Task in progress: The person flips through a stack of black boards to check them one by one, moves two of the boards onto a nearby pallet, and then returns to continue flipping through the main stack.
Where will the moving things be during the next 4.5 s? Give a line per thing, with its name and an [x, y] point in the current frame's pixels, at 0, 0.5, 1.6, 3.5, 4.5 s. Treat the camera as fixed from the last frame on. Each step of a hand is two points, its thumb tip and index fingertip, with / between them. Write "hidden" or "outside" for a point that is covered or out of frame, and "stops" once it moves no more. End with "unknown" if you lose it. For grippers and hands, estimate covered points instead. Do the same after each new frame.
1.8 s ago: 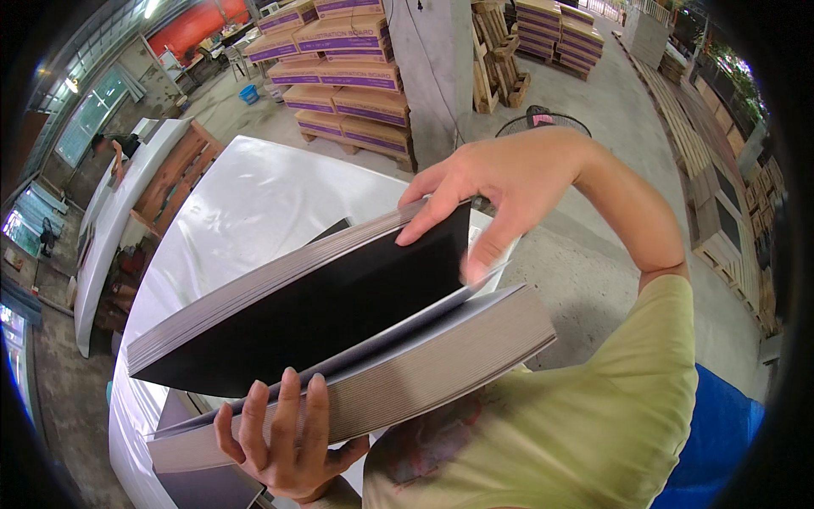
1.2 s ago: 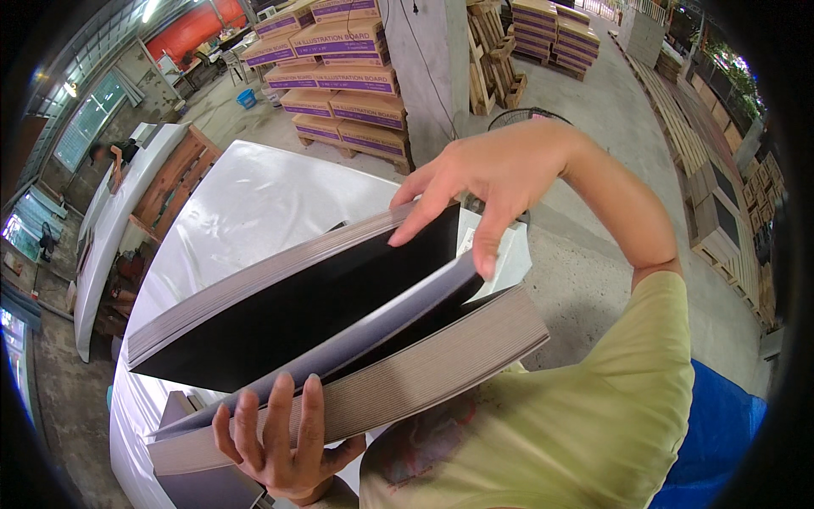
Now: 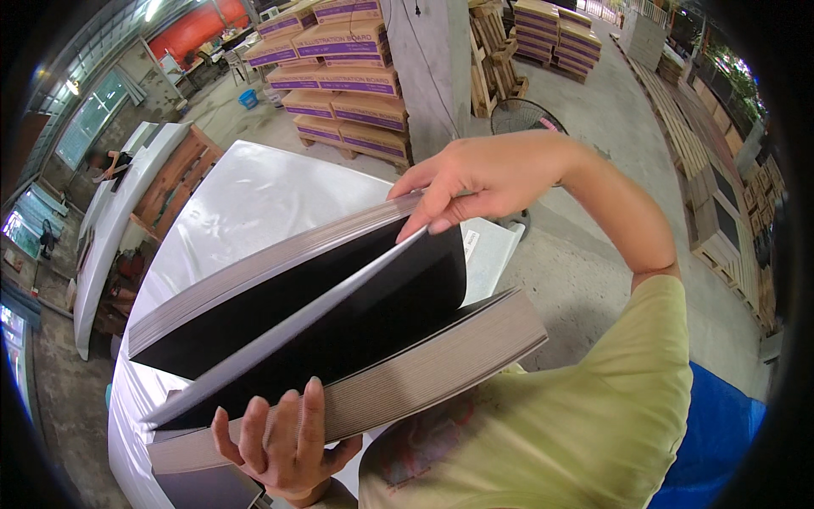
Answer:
left hand: [349, 421]/[307, 388] [349, 420]/[305, 385] [351, 421]/[315, 387] [360, 421]/[322, 388] [354, 420]/[323, 392]
right hand: [451, 242]/[396, 231] [505, 306]/[398, 228] [512, 299]/[400, 229] [512, 299]/[402, 220] [446, 230]/[400, 241]

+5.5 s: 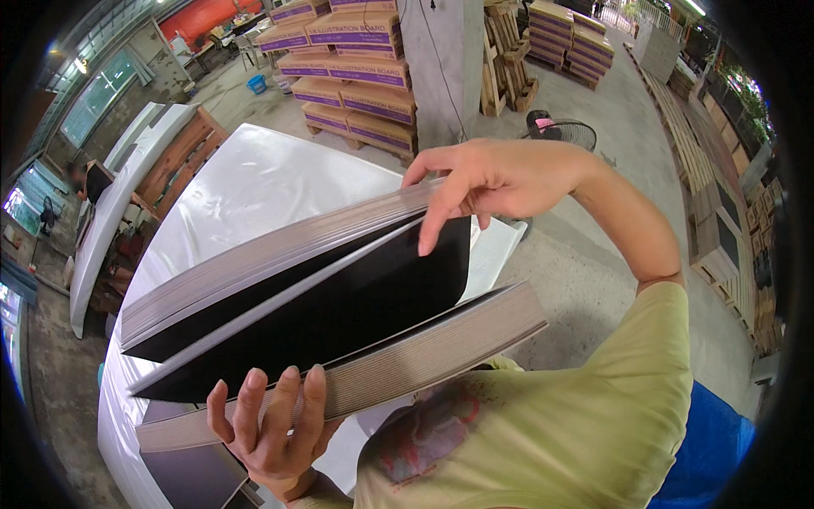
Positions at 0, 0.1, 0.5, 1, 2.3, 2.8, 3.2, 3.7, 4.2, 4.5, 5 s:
thick stack of black boards: [300, 270] [303, 283] [305, 274] [296, 271] [303, 288] [306, 290] [303, 287] [295, 275] [303, 284] [301, 285] [305, 300]
left hand: [348, 409]/[310, 374] [347, 410]/[308, 375] [347, 411]/[307, 373] [352, 414]/[314, 378] [342, 408]/[316, 381] [325, 396]/[323, 382] [329, 402]/[322, 385] [345, 415]/[316, 384] [344, 411]/[317, 382] [339, 407]/[319, 381] [333, 404]/[317, 384]
right hand: [463, 243]/[411, 236] [464, 252]/[414, 234] [505, 296]/[411, 229] [497, 284]/[408, 224] [515, 305]/[418, 242] [468, 277]/[412, 244] [497, 302]/[413, 243] [450, 240]/[398, 240] [512, 319]/[412, 237] [511, 311]/[409, 242] [475, 284]/[418, 245]

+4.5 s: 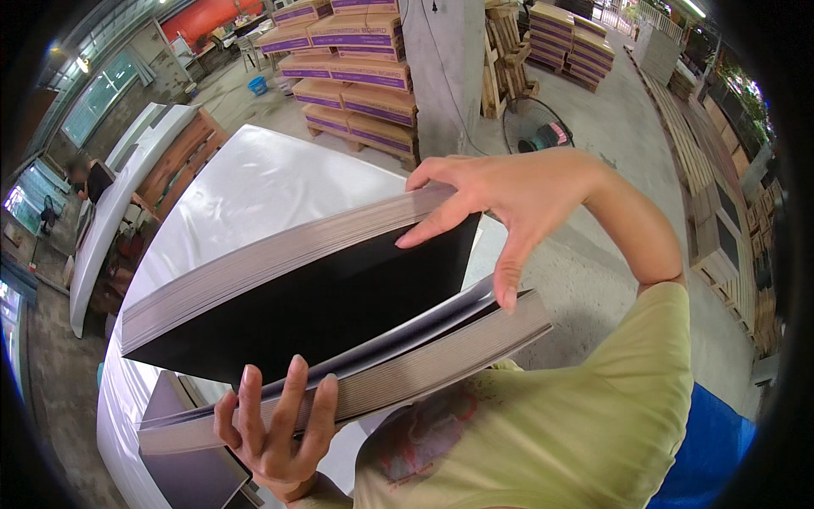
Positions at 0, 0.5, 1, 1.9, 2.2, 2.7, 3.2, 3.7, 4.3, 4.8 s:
thick stack of black boards: [305, 282] [309, 297] [311, 290] [316, 316] [322, 314] [313, 307] [316, 300] [313, 293] [308, 283] [313, 285]
left hand: [342, 406]/[322, 379] [335, 402]/[320, 382] [325, 396]/[330, 385] [318, 394]/[329, 385] [322, 392]/[330, 381] stops
right hand: [513, 309]/[413, 241] [478, 282]/[421, 244] [517, 316]/[423, 248] [489, 258]/[448, 270] [506, 304]/[447, 268] [512, 299]/[444, 256] [482, 258]/[442, 250] [522, 308]/[441, 248] [463, 240]/[421, 244] [522, 315]/[431, 235]

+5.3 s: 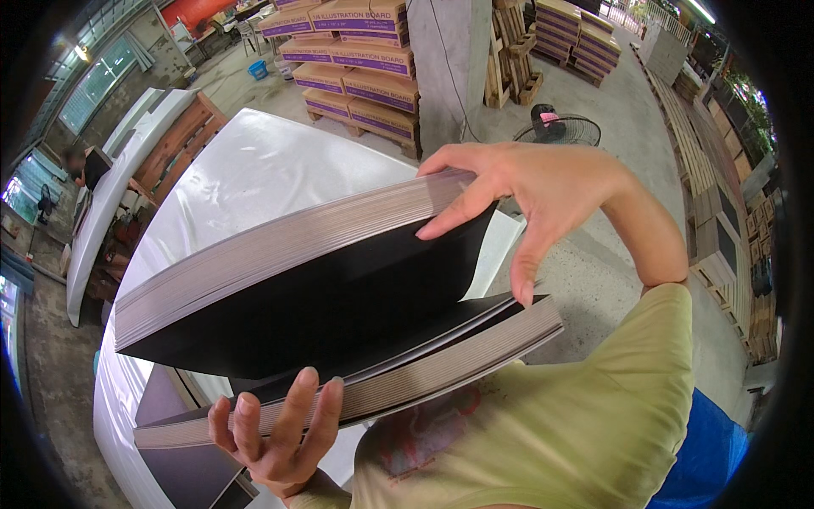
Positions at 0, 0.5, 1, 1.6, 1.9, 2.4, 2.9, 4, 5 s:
thick stack of black boards: [310, 277] [307, 281] [307, 280] [304, 264] [312, 257] [336, 189] [465, 197] [514, 205] [294, 229]
thin stack of black boards: [361, 394] [362, 391] [363, 393] [363, 390] [339, 378] [309, 303] [330, 265] [231, 360] [231, 360]
left hand: [327, 393]/[330, 385] [330, 398]/[335, 388] [329, 395]/[333, 386] [340, 389]/[347, 383] [367, 386]/[321, 343] [304, 254]/[254, 239] [313, 195]/[300, 207] [441, 125]/[426, 139] [125, 330]/[131, 298]
right hand: [526, 304]/[439, 225] [534, 314]/[436, 232] [521, 299]/[435, 227] [470, 233]/[426, 156] [396, 231]/[404, 162] [395, 151]/[407, 133] [543, 163]/[553, 160] [603, 217]/[610, 230] [539, 125]/[549, 115]

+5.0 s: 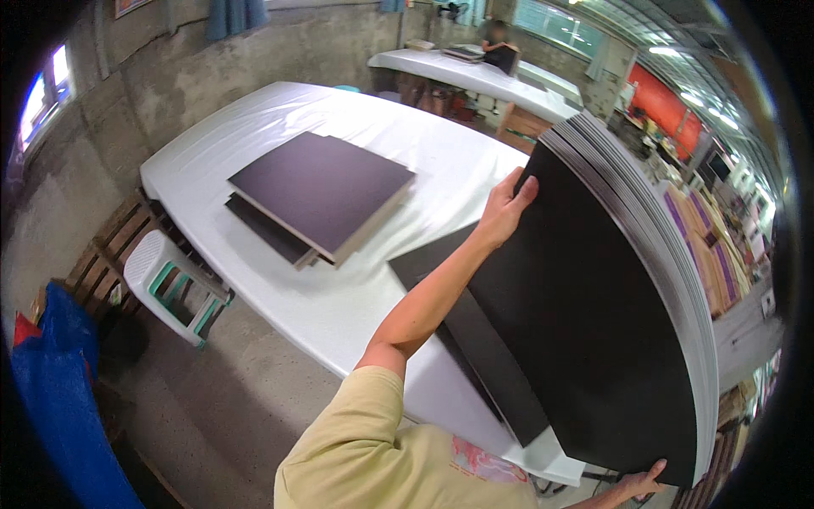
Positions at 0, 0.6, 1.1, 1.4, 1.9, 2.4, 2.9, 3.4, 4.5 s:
thick stack of black boards: [595, 312] [535, 303] [538, 297] [462, 209] [286, 144] [286, 148] [300, 178] [298, 178] [310, 184]
left hand: [533, 179]/[537, 176] [457, 198]/[477, 206] [456, 248]/[456, 233] [357, 212]/[362, 216] [243, 212]/[260, 224] [255, 215]/[269, 223] [268, 237]/[273, 237] [256, 235]/[267, 240] [360, 495]/[376, 489]
right hand: [663, 460]/[667, 466] [614, 461]/[621, 447] [625, 424]/[623, 428] [670, 285]/[666, 283] [424, 44]/[451, 61] [375, 80]/[399, 90] [378, 133]/[397, 149] [371, 140]/[386, 146] outside

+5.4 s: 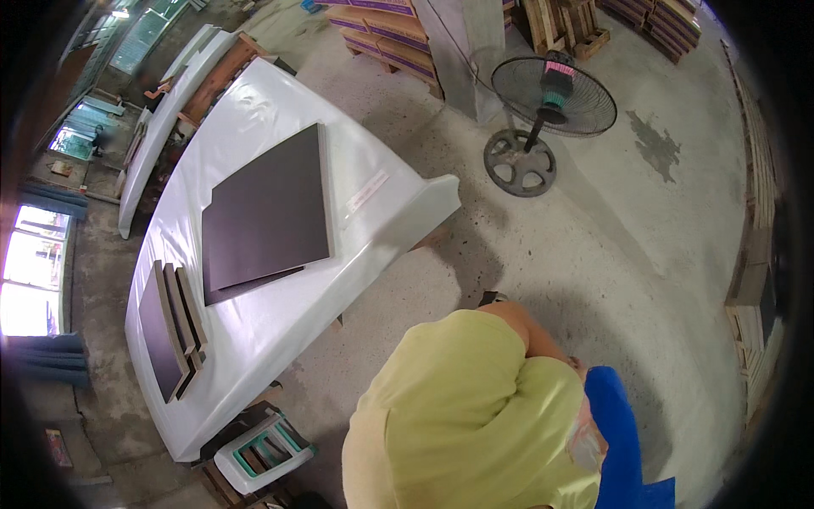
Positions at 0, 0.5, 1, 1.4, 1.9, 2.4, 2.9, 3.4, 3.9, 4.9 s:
left hand: [561, 447]/[573, 441] [671, 434]/[673, 433] [715, 414]/[711, 418] unknown
right hand: [537, 362]/[538, 359] [661, 329]/[661, 326] [642, 365]/[636, 364] [733, 344]/[730, 341] [725, 372]/[722, 372] [762, 339]/[759, 339] [762, 335]/[759, 338] [762, 348]/[755, 353] [758, 351]/[753, 361] [766, 338]/[761, 345]

